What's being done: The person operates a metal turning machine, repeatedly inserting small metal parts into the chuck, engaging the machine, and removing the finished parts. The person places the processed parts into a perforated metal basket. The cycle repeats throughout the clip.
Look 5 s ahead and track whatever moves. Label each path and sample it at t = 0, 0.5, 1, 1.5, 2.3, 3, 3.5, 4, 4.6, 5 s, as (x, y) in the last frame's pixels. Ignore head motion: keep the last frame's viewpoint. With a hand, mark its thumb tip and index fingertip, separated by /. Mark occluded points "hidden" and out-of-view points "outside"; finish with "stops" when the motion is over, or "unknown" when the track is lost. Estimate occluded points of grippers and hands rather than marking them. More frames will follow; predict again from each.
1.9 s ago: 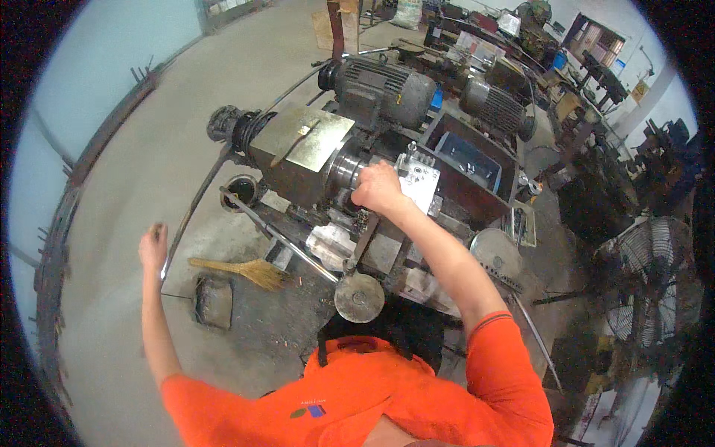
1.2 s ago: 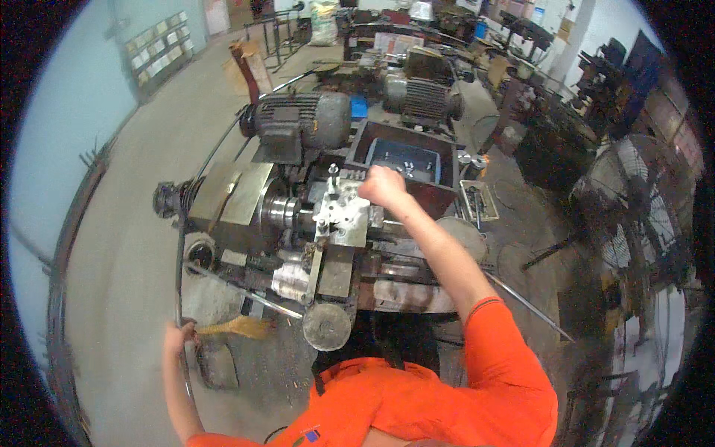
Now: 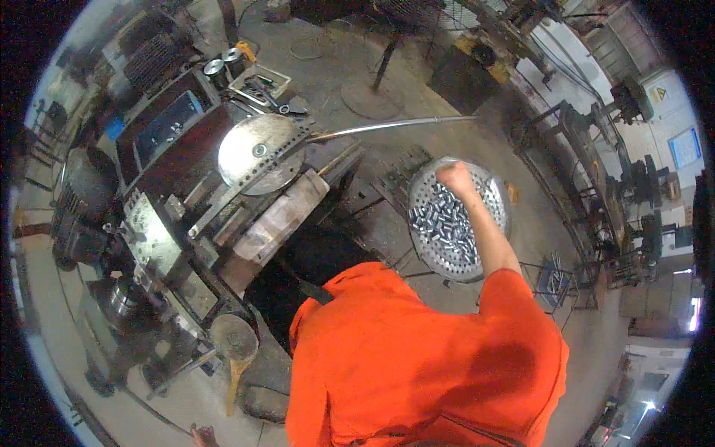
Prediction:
long curved steel lever: (159, 417) (156, 413) outside outside (181, 431) (176, 433) (171, 430) stops
straight steel feed lever: (397, 124) (397, 124) (397, 124) (397, 124) (397, 124) (397, 124) (397, 124) (391, 127) (389, 146) (367, 195)
small cylindrical metal part: (442, 179) (423, 196) (315, 207) (204, 305) (136, 268) (137, 271) (132, 278) stops
left hand: (190, 420)/(190, 416) (187, 426)/(189, 422) (163, 370)/(160, 355) (201, 304)/(221, 305) (202, 437)/(194, 440) outside (179, 423)/(175, 426) (205, 365)/(200, 365) (161, 363)/(172, 362) (163, 370)/(166, 369)
right hand: (437, 175)/(438, 173) (423, 195)/(428, 190) (332, 203)/(320, 209) (235, 308)/(213, 309) (147, 269)/(145, 266) (145, 277)/(144, 272) (156, 270)/(139, 268) (335, 147)/(320, 134) (406, 161)/(411, 154) (384, 225)/(379, 219)

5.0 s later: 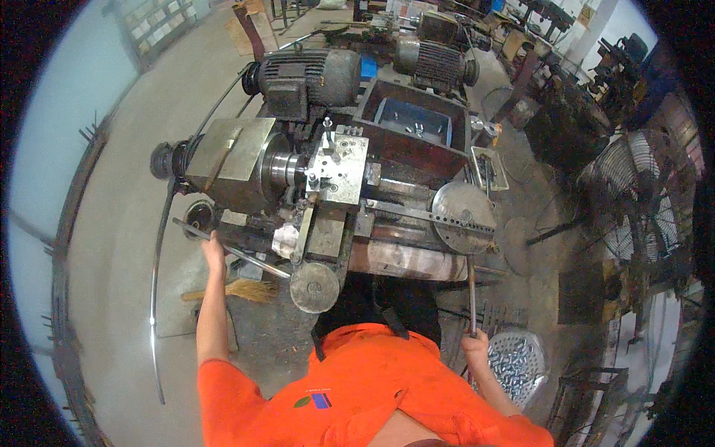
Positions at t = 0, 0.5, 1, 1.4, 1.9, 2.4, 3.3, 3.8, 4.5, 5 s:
long curved steel lever: (158, 255) (158, 255) (158, 255) (158, 255) (158, 255) (158, 255) (154, 258) (181, 256) (173, 249) (172, 245)
straight steel feed lever: (473, 311) (463, 308) (532, 284) (528, 293) (528, 295) hidden hidden hidden hidden hidden
small cylindrical metal part: (304, 171) (304, 171) (304, 171) (304, 171) (304, 171) (304, 171) (304, 169) (300, 170) (433, 130) hidden
left hand: (214, 229)/(216, 231) (214, 228)/(219, 236) (219, 231)/(226, 242) (246, 261)/(240, 259) (254, 271)/(245, 267) (206, 259)/(203, 252) (147, 283)/(144, 287) (187, 295)/(179, 296) (183, 274)/(183, 278) (182, 273)/(182, 274)
right hand: (464, 339)/(464, 332) (452, 341)/(452, 332) (528, 289)/(539, 271) (506, 302)/(528, 282) (511, 298)/(528, 281) (429, 191)/(412, 174) (308, 176)/(307, 170) (303, 181)/(308, 175) (431, 126)/(430, 130) (457, 140)/(454, 140)

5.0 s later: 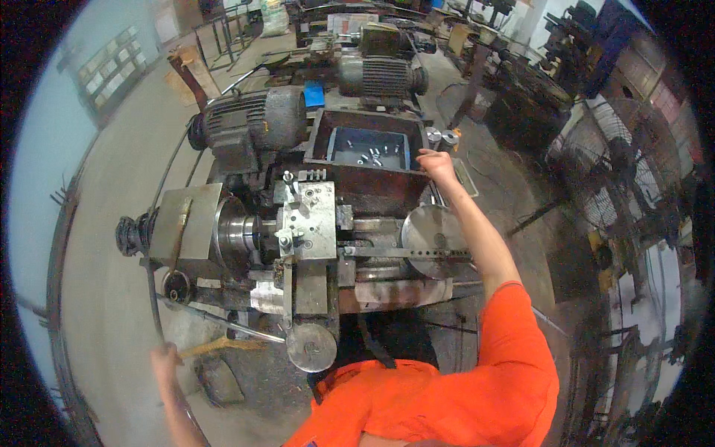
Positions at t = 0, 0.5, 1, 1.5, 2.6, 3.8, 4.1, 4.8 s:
long curved steel lever: (156, 318) (142, 312) (145, 305) (156, 311) (161, 363) (134, 334) (131, 327) (142, 329)
small cylindrical metal part: hidden hidden (506, 342) (502, 330) (310, 285) (279, 219) (275, 222) (265, 228)
left hand: (174, 346)/(174, 347) (158, 338)/(157, 338) (162, 334)/(159, 333) (173, 342)/(160, 332) (255, 331)/(248, 311) (135, 367)/(133, 367) (133, 355)/(127, 353) (225, 324)/(221, 320)
right hand: (421, 160)/(418, 159) (530, 306)/(526, 297) (506, 340)/(513, 340) (499, 333)/(498, 329) (335, 306)/(320, 296) (276, 234)/(283, 227) (277, 242)/(273, 233) (487, 269)/(484, 253)

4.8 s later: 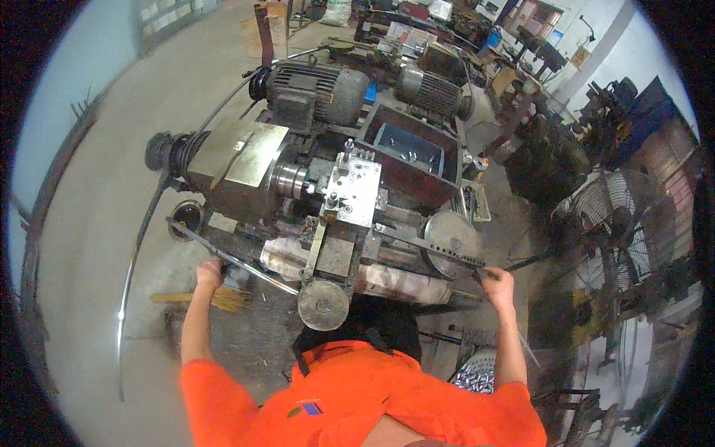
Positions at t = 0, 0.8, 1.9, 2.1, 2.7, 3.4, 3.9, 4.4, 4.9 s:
long curved steel lever: (136, 248) (136, 248) (136, 248) (136, 248) (136, 248) (136, 248) (164, 254) (167, 229) (164, 230)
straight steel feed lever: (512, 318) (456, 329) (513, 309) (508, 310) (515, 318) stops
small cylindrical metal part: (308, 186) (308, 186) (308, 186) (308, 186) (308, 186) (311, 184) (299, 183) (410, 159) hidden
left hand: (220, 273)/(218, 267) (200, 236)/(200, 240) (202, 238)/(209, 247) (213, 262)/(209, 263) (233, 282)/(223, 277) (129, 261)/(125, 260) (171, 302)/(162, 312) (171, 279)/(169, 272) (167, 281)/(164, 275)
right hand: (488, 281)/(488, 268) (443, 361)/(439, 356) (498, 312)/(515, 297) (481, 320)/(501, 304) (452, 327)/(454, 317) (312, 202)/(313, 194) (305, 202)/(307, 195) (407, 167)/(415, 165) (448, 181)/(447, 171)

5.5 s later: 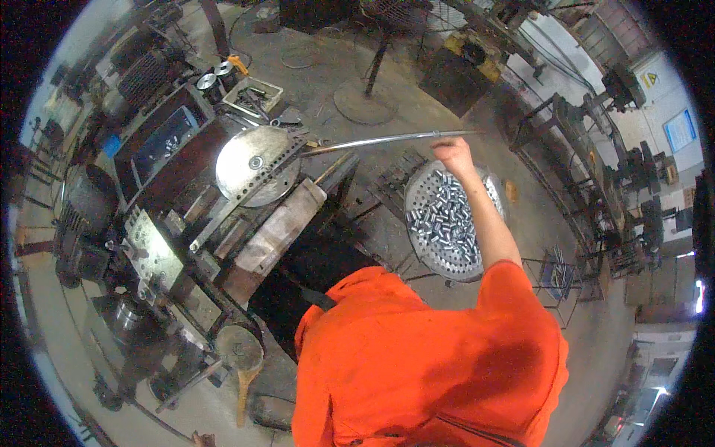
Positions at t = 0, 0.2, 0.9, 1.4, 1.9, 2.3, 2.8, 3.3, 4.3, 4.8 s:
long curved steel lever: (162, 424) (158, 419) (168, 439) outside outside outside (196, 445) (186, 440) outside outside
small cylindrical metal part: hidden (441, 182) (400, 176) (208, 319) (206, 326) (174, 334) (142, 279) (140, 290) stops
left hand: (189, 425)/(194, 427) (188, 426)/(194, 428) (193, 416)/(185, 420) (215, 313)/(218, 315) (209, 321)/(220, 323) (185, 361)/(179, 355) outside outside (221, 373)/(214, 373) (178, 390)/(185, 388)
right hand: (433, 156)/(434, 149) (440, 180)/(445, 180) (403, 179)/(400, 175) (249, 324)/(230, 322) (241, 326)/(220, 331) (196, 322)/(183, 326) (152, 278)/(151, 277) (152, 292)/(152, 286) (261, 184)/(246, 179) (413, 143)/(417, 141)

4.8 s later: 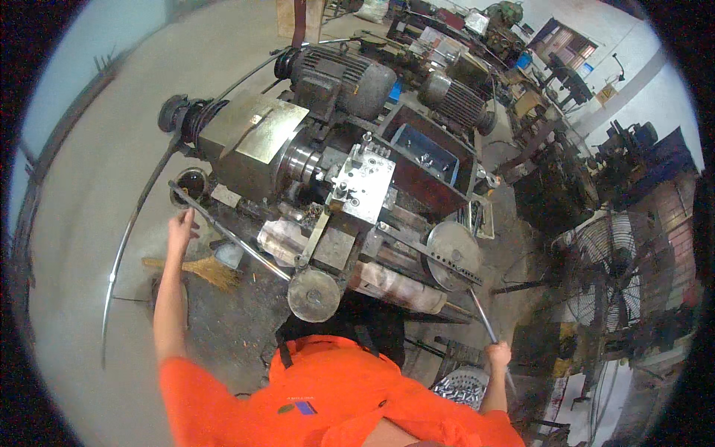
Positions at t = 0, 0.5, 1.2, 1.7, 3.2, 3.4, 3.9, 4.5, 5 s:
long curved steel lever: (128, 226) (128, 226) (128, 226) (128, 226) (128, 226) (142, 213) (168, 193) (163, 200) (174, 191)
straight steel feed lever: (490, 333) (443, 340) (455, 346) (505, 326) (533, 324) stops
small cylindrical metal part: (320, 171) (320, 171) (320, 171) (320, 171) (310, 167) (301, 167) (321, 167) (427, 169) hidden
left hand: (195, 211)/(197, 218) (203, 206)/(204, 215) (199, 205)/(199, 218) (192, 214)/(197, 219) (113, 239)/(110, 241) (123, 252)/(124, 268) (160, 243)/(153, 244) (152, 248)/(151, 254) (148, 239)/(147, 237)
right hand: (493, 348)/(495, 349) (426, 376)/(423, 371) (443, 371)/(446, 365) (481, 328)/(502, 316) (310, 189)/(314, 179) (306, 189)/(307, 180) (333, 181)/(333, 173) (427, 172)/(427, 167) (497, 257)/(500, 244)

